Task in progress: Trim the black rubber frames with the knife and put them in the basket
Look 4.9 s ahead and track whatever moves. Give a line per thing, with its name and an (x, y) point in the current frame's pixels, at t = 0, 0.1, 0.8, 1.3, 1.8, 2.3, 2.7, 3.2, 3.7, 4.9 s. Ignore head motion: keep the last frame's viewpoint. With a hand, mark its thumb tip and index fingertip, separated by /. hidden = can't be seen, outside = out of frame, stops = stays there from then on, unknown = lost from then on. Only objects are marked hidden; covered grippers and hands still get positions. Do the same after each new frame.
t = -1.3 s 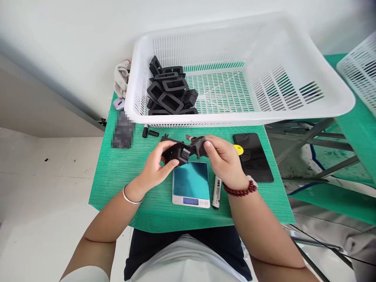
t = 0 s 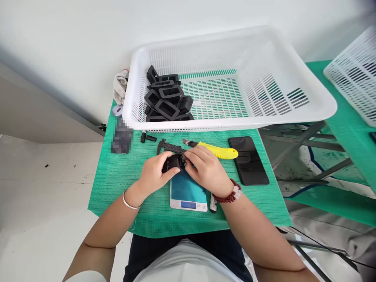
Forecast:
black rubber frame: (174, 162) (174, 162) (171, 163) (175, 168) (169, 161) (173, 162) (161, 149) (156, 146) (160, 148) (166, 153)
small dark cloth piece: (185, 161) (186, 160) (188, 160) (190, 160) (193, 154) (188, 159) (202, 139) stops
white marker pen: (213, 202) (213, 202) (213, 202) (213, 202) (213, 202) (213, 202) (213, 202) (217, 196) hidden (180, 171)
left hand: (180, 168)/(174, 157) (180, 168)/(174, 157) (176, 167)/(172, 158) (180, 171)/(176, 164) (168, 162)/(169, 158) (178, 166)/(175, 161) (159, 149)/(160, 146) (153, 145)/(154, 143) (159, 151)/(160, 143) (164, 155)/(167, 147)
right hand: (187, 161)/(180, 160) (188, 159)/(181, 158) (188, 155)/(190, 165) (187, 160)/(184, 162) (192, 152)/(193, 160) (186, 155)/(185, 159) (212, 141)/(214, 137) (218, 189)/(213, 182) unknown

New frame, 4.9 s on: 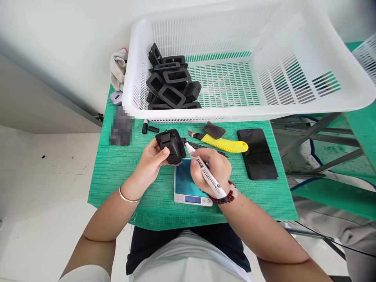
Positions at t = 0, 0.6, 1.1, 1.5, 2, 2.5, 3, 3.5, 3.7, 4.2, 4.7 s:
white marker pen: (206, 171) (201, 175) (209, 169) (213, 176) (208, 172) (210, 164) (209, 161) (228, 163) (223, 168) (222, 167) (207, 162)
left hand: (169, 148)/(171, 139) (169, 148)/(171, 140) (176, 155)/(169, 144) (184, 161)/(173, 148) (184, 164)/(175, 149) (167, 148)/(170, 135) (173, 157)/(169, 138) (168, 148)/(162, 141) (167, 147)/(161, 140) (169, 150)/(162, 142) (168, 153)/(166, 139)
right hand: (193, 159)/(191, 156) (189, 162)/(189, 158) (196, 159)/(199, 153) (196, 163)/(190, 159) (194, 161)/(190, 155) (195, 157)/(194, 144) (195, 151)/(194, 145) (214, 151)/(206, 139) (207, 153)/(198, 149) (204, 155)/(195, 151) (192, 155)/(194, 146)

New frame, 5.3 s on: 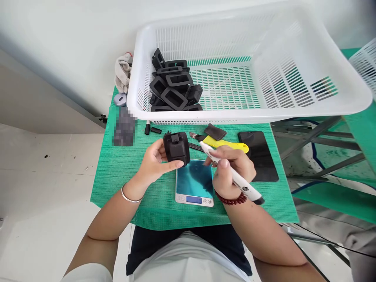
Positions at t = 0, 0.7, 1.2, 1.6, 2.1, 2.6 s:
black rubber frame: (177, 147) (176, 147) (172, 143) (181, 152) (355, 67) (257, 98)
white marker pen: (212, 166) (217, 171) (229, 180) (221, 186) stops
left hand: (183, 165)/(176, 143) (182, 162)/(175, 143) (176, 154)/(168, 140) (187, 163)/(182, 143) (309, 98)/(347, 66) (239, 109)/(235, 97)

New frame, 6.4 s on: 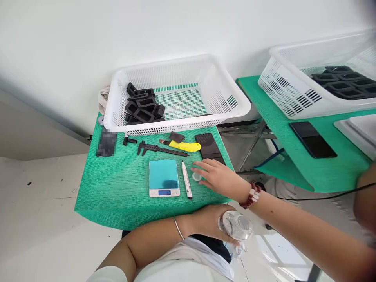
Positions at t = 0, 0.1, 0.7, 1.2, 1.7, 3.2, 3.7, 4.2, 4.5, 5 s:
small dark cloth piece: (176, 137) (176, 137) (176, 137) (185, 136) (225, 177) (232, 215) (229, 216) stops
clear plastic bottle: hidden (236, 225) (255, 219) (244, 217) (233, 213) outside outside stops
right hand: (200, 178)/(195, 171) (213, 182)/(206, 167) (236, 224)/(241, 202) (230, 218)/(239, 193) (223, 221)/(230, 195) (245, 254)/(246, 253) (243, 253)/(244, 253) (243, 255)/(245, 255) stops

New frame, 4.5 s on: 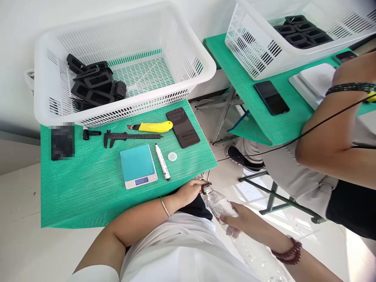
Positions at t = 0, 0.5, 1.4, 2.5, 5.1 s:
right hand: (218, 215)/(222, 216) (218, 216)/(221, 215) (217, 215)/(221, 215) (217, 213)/(221, 215) (214, 205)/(219, 212)

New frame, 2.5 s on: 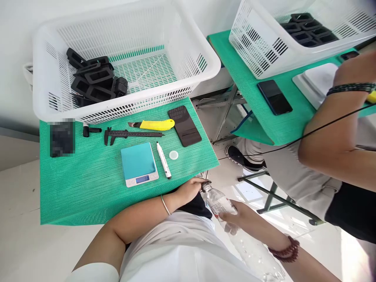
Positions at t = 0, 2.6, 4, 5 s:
small dark cloth piece: (206, 184) (205, 183) (228, 195) (194, 154)
clear plastic bottle: (241, 234) (239, 232) (224, 202) (221, 192)
left hand: (205, 185)/(213, 183) (204, 183)/(211, 181) (224, 201)/(235, 192) (196, 150)/(195, 149)
right hand: (217, 212)/(221, 214) (214, 204)/(219, 211) (210, 204)/(219, 186) (212, 195)/(220, 180)

